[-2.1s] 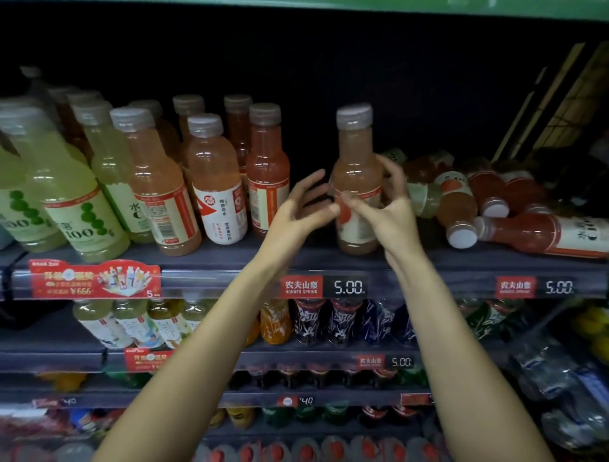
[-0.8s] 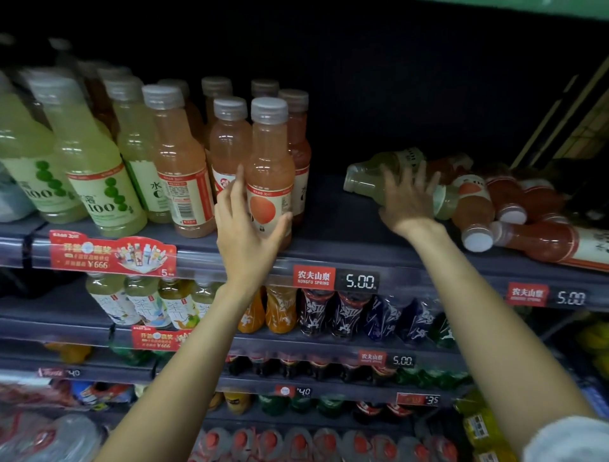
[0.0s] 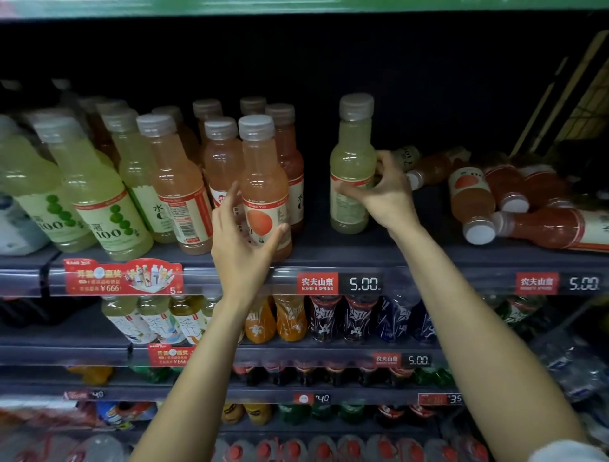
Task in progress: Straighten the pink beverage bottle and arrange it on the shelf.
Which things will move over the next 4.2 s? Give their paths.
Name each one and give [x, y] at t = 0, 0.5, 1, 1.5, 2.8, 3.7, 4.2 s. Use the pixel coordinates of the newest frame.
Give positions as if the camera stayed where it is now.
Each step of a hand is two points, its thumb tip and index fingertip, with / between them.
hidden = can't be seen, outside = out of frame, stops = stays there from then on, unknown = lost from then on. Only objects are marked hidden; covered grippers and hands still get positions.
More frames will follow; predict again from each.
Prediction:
pale green drink bottle: [352, 170] [320, 172] [321, 160] [345, 126] stops
pale green drink bottle: [404, 158] [404, 158] [404, 158] [404, 158] [374, 185] [338, 182] [364, 168]
left hand: [285, 222]/[233, 182] [284, 222]/[232, 183] [285, 220]/[234, 185] [288, 230]/[237, 203] [286, 230]/[234, 202] [286, 232]/[233, 200] [415, 216]/[415, 195]
right hand: [334, 184]/[359, 157] [310, 186]/[337, 164] [319, 180]/[350, 147] [372, 204]/[361, 183] [345, 204]/[341, 169] [317, 201]/[335, 150] [447, 223]/[454, 199]

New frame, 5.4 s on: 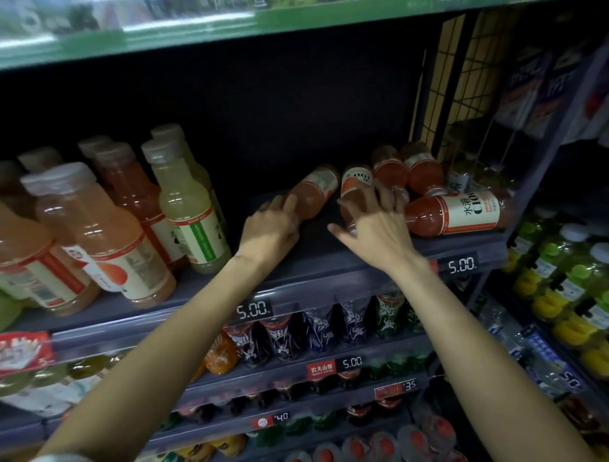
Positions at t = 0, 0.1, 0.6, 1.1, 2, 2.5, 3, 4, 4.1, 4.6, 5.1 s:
pink grapefruit drink bottle: [312, 191] [308, 197] [241, 188] [216, 192] [219, 176] stops
pink grapefruit drink bottle: [356, 189] [356, 189] [356, 189] [356, 189] [311, 207] [287, 196] [268, 180] [267, 167] stops
red juice bottle: [455, 213] [455, 213] [455, 213] [455, 213] [455, 213] [455, 213] [455, 213] [423, 218] [428, 218] [332, 189] [249, 207]
left hand: [294, 221]/[289, 198] [292, 224]/[285, 204] [246, 176]/[213, 133] [201, 233]/[194, 189] [308, 240]/[292, 215] [273, 179]/[253, 149] [263, 207]/[242, 158] [393, 232]/[391, 203] [396, 232]/[397, 203] [322, 184]/[292, 134] [264, 245]/[219, 187]
right hand: [331, 224]/[343, 196] [327, 228]/[331, 187] [247, 218]/[267, 154] [215, 212]/[240, 171] [339, 219]/[315, 192] [287, 228]/[303, 179] [264, 205]/[283, 175] [446, 235]/[426, 188] [445, 238]/[432, 190] [322, 229]/[349, 173] [257, 236]/[257, 196]

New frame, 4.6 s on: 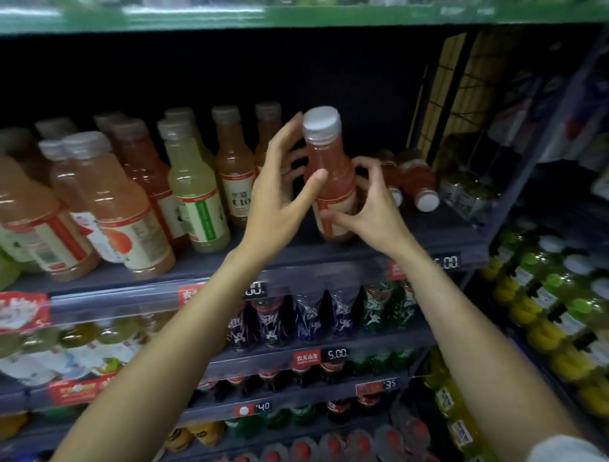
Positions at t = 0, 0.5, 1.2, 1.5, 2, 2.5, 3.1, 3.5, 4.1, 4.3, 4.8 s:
red juice bottle: [330, 178] [250, 191] [241, 186] [236, 185] [234, 176] stops
red juice bottle: [388, 173] [388, 173] [388, 173] [388, 173] [388, 173] [377, 178] [362, 194] [310, 177] [281, 176] stops
red juice bottle: [418, 180] [418, 180] [418, 180] [418, 180] [418, 180] [418, 180] [418, 180] [418, 180] [378, 169] [370, 175] [344, 202]
left hand: [322, 170]/[298, 122] [262, 228]/[224, 169] [248, 225]/[223, 168] [242, 228]/[221, 172] [307, 208]/[307, 191] [356, 208]/[368, 174] [366, 208]/[359, 170] [305, 186]/[294, 151] [251, 216]/[245, 173] [252, 218]/[248, 177] [270, 224]/[269, 182]
right hand: [318, 215]/[347, 165] [256, 219]/[258, 182] [249, 195]/[254, 178] [248, 194]/[253, 176] [340, 206]/[339, 194] [366, 204]/[372, 200] [353, 223]/[362, 172] [301, 206]/[318, 172] [354, 201]/[352, 188] [359, 211]/[361, 196] [375, 218]/[341, 186]

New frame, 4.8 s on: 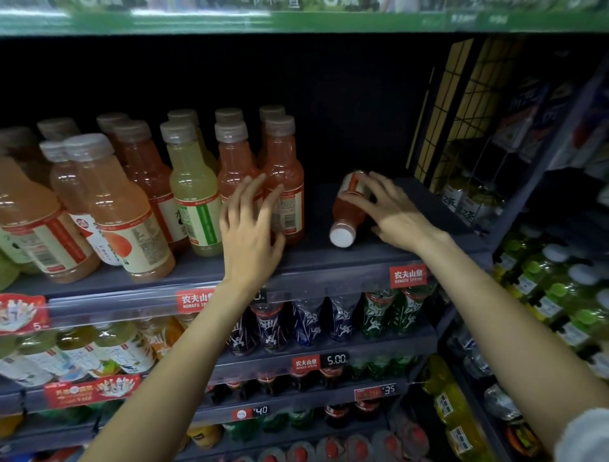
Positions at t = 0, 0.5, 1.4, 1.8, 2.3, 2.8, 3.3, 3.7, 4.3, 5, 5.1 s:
red juice bottle: [238, 171] [238, 171] [238, 171] [238, 171] [249, 187] [283, 199] [295, 195] [375, 184] [400, 166] stops
red juice bottle: [284, 181] [284, 181] [284, 181] [284, 181] [284, 181] [284, 181] [315, 148] [400, 139] [423, 119] [424, 111] [424, 111]
red juice bottle: [350, 208] [350, 179] [321, 169] [312, 167] [325, 168] [351, 185] [342, 191] [421, 184] [441, 166] [435, 178] [435, 178]
left hand: [274, 228]/[275, 186] [260, 217]/[225, 161] [245, 222]/[229, 171] [249, 227]/[226, 188] [286, 229]/[228, 198] [312, 212]/[275, 189] [317, 207]/[295, 175] [396, 199]/[373, 165] [424, 172]/[380, 142] [289, 200]/[285, 194] [244, 204]/[235, 194]
right hand: [381, 224]/[347, 192] [337, 198]/[354, 158] [319, 202]/[338, 175] [318, 209]/[335, 157] [305, 208]/[346, 152] [333, 213]/[345, 182] [323, 222]/[331, 185] [394, 213]/[407, 183] [415, 179]/[458, 157] [372, 212]/[368, 203] [339, 211]/[335, 191]

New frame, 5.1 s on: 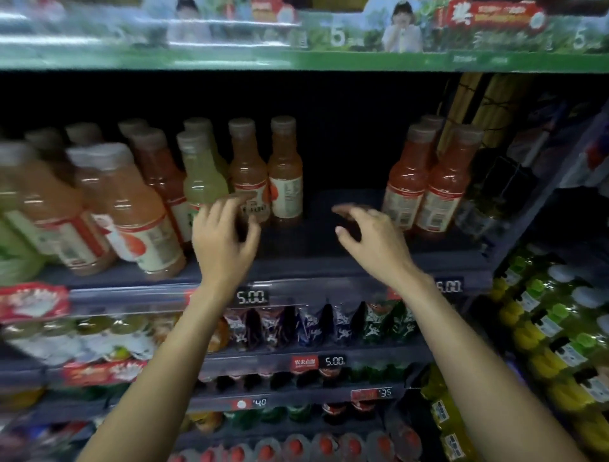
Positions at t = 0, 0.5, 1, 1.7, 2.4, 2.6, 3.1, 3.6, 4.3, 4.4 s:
pale green drink bottle: [205, 186] [205, 186] [205, 186] [205, 186] [203, 195] [210, 193] [214, 173] stops
pink grapefruit drink bottle: [248, 173] [248, 173] [269, 168] [296, 164] [292, 171] stops
pink grapefruit drink bottle: [285, 173] [281, 166] [309, 173] [329, 163] [325, 169] stops
left hand: [247, 214]/[240, 203] [261, 209]/[245, 165] [288, 199]/[246, 159] [308, 192]/[275, 153] [147, 225]/[112, 196] [152, 223]/[101, 196] [156, 226]/[101, 196] [156, 229]/[99, 196] stops
right hand: [338, 223]/[335, 203] [257, 189]/[278, 145] [298, 199]/[323, 149] [317, 208]/[341, 165] [190, 221]/[218, 174] [198, 214]/[225, 172] [211, 197]/[232, 160] [151, 212]/[176, 157] [155, 217]/[179, 164] [156, 217]/[183, 168]

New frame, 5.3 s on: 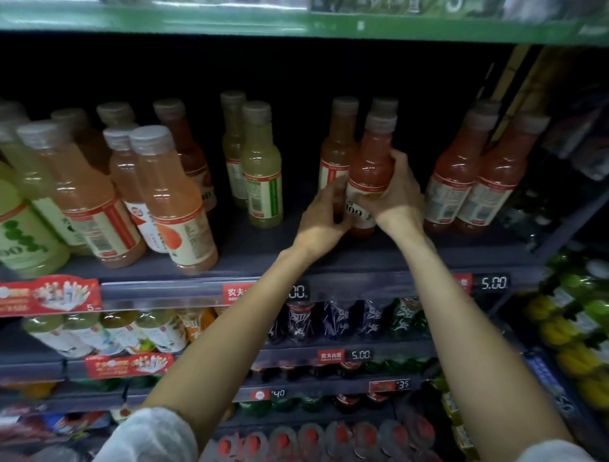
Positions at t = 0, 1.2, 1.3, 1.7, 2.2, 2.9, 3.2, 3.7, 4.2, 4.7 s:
pink grapefruit drink bottle: [175, 204] [208, 199] [251, 197] [464, 191] [494, 190] [332, 172] [344, 176] [363, 175] [369, 173] [384, 178]
red juice bottle: [370, 176] [368, 173] [368, 173] [368, 173] [368, 173] [373, 170] [415, 184] [497, 196] [503, 189] [525, 197]
left hand: [354, 215]/[343, 175] [198, 236]/[181, 199] [241, 253]/[221, 193] [441, 243]/[433, 176] [470, 239]/[462, 181] [349, 210]/[310, 171] [360, 211]/[324, 171] [375, 210]/[340, 171] [379, 189]/[327, 156] [317, 253]/[318, 233]
right hand: [349, 191]/[384, 149] [188, 232]/[231, 176] [228, 231]/[273, 179] [427, 217]/[480, 180] [464, 205]/[508, 178] [349, 191]/[390, 160] [388, 203]/[436, 169] [465, 213]/[524, 183] [470, 210]/[543, 193] [443, 250]/[440, 226]

